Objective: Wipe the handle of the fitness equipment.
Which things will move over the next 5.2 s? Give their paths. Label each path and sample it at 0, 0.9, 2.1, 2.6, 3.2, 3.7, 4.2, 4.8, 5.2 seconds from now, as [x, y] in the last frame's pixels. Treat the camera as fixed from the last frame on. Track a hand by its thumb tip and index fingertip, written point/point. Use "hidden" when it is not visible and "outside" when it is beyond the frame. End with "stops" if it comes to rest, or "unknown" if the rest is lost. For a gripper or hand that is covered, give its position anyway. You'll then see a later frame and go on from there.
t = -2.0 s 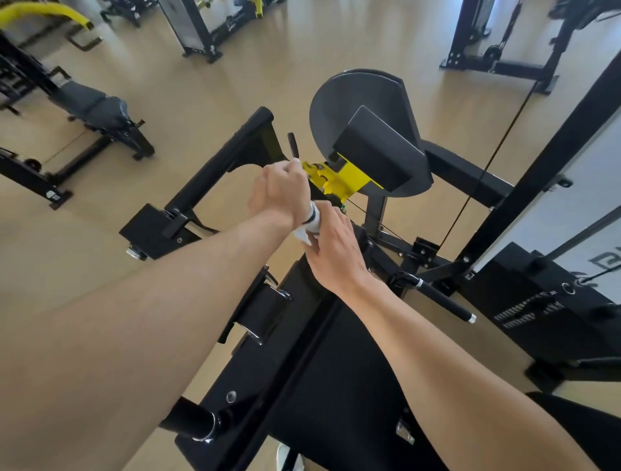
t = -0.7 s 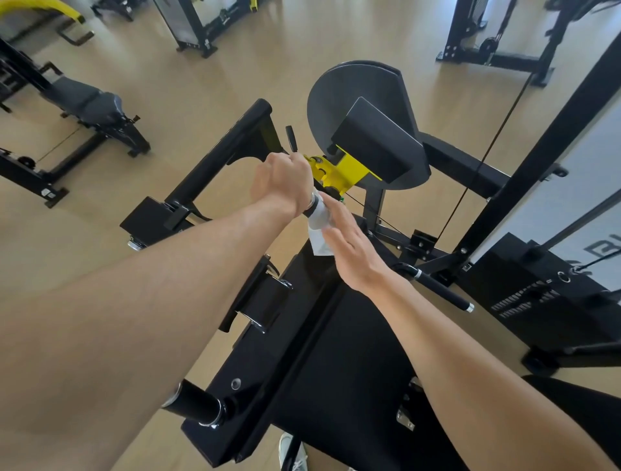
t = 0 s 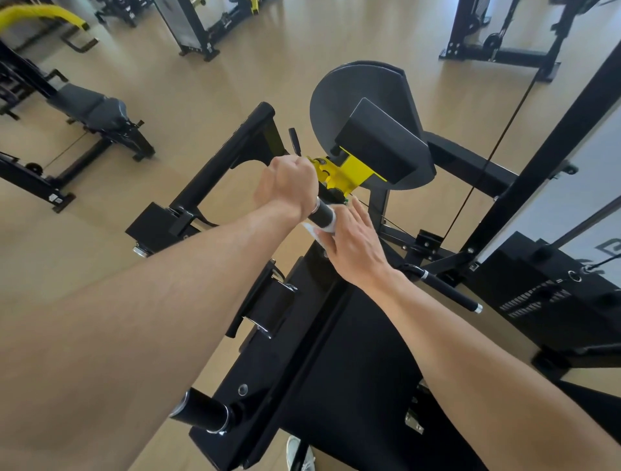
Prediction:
white wet wipe: [323, 227] [318, 214] [385, 332] outside outside outside outside outside outside
left hand: [295, 165]/[306, 168] [294, 161]/[308, 166] [347, 180]/[331, 154] outside outside outside outside outside outside
right hand: [319, 228]/[328, 214] [306, 221]/[317, 206] [389, 322]/[389, 319] outside outside outside outside outside outside

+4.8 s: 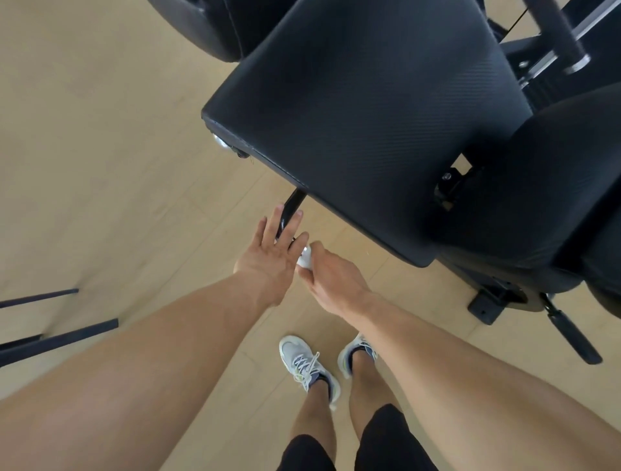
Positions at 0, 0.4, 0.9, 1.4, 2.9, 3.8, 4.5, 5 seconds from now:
white wet wipe: [305, 257] [331, 279] [357, 301] [339, 281] [329, 273] [369, 381] [574, 31] outside
left hand: [266, 275]/[303, 226] [264, 276]/[302, 225] [265, 275]/[303, 226] [291, 317]/[305, 230] [278, 301]/[290, 220] [342, 357]/[346, 342] [505, 16]/[514, 32] outside
right hand: [300, 262]/[310, 257] [324, 286]/[332, 278] [351, 308]/[363, 302] [318, 281]/[333, 282] [320, 285]/[329, 286] [345, 342]/[337, 324] outside outside

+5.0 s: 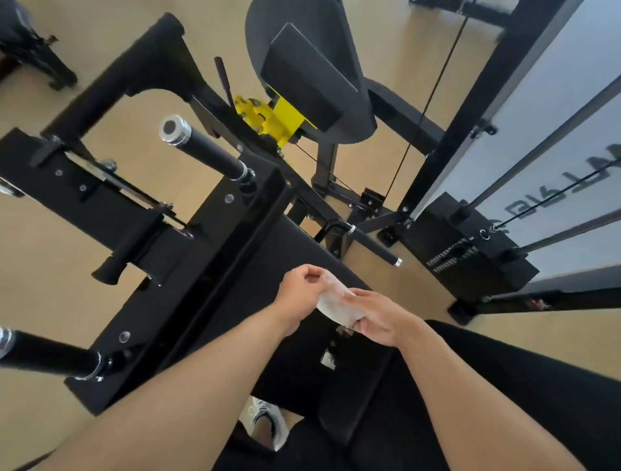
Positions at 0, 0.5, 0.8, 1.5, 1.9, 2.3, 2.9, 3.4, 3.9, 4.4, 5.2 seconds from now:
white wet wipe: [339, 302] [364, 251] [392, 227] [350, 233] [350, 231] [361, 239] [363, 239] [369, 244] [371, 246] [378, 253] [375, 248]
left hand: [330, 279]/[328, 273] [352, 250]/[348, 243] [350, 259]/[346, 228] [349, 252]/[344, 216] [343, 248]/[344, 218] stops
right hand: [336, 295]/[330, 296] [368, 249]/[368, 249] [393, 225]/[393, 228] [348, 235]/[352, 231] [344, 235]/[352, 232] [353, 245]/[367, 232] [358, 239]/[359, 228] [366, 248]/[376, 250] [368, 251]/[376, 250] [377, 259]/[384, 254] [369, 254]/[377, 249]

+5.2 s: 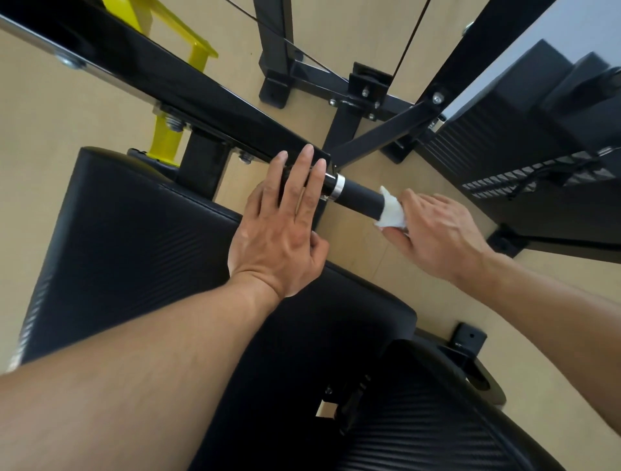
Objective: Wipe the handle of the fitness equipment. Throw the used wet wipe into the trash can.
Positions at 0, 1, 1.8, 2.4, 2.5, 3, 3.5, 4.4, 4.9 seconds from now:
white wet wipe: [391, 211] [354, 195] [436, 232] [254, 426] outside outside outside outside outside
left hand: [313, 233]/[311, 158] [313, 234]/[310, 159] [325, 252]/[309, 156] outside outside outside outside outside outside
right hand: [380, 227]/[396, 211] [359, 217]/[371, 196] [464, 246]/[462, 232] [274, 442]/[275, 426] outside outside outside outside outside

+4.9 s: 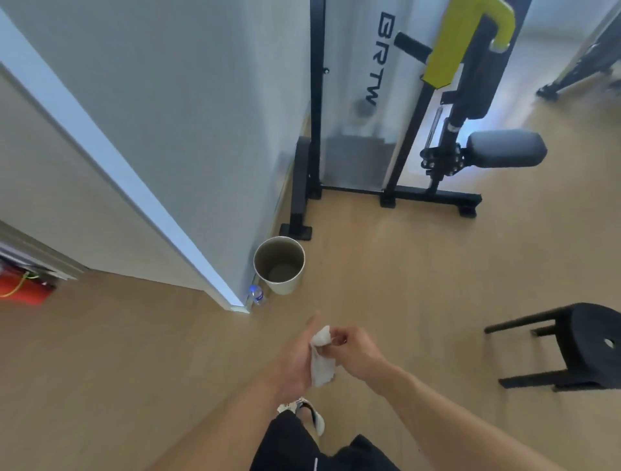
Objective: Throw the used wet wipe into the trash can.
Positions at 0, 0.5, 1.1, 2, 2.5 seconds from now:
white wet wipe: [322, 356] [278, 264] [284, 232] [280, 245] [277, 240]
left hand: [323, 310]/[346, 337] [277, 259]/[285, 261] [270, 234]/[273, 233] [270, 249]/[269, 248] [271, 242]/[271, 241]
right hand: [319, 348]/[321, 351] [282, 249]/[275, 262] [285, 234]/[288, 237] [288, 252]/[284, 249] [294, 247]/[291, 247]

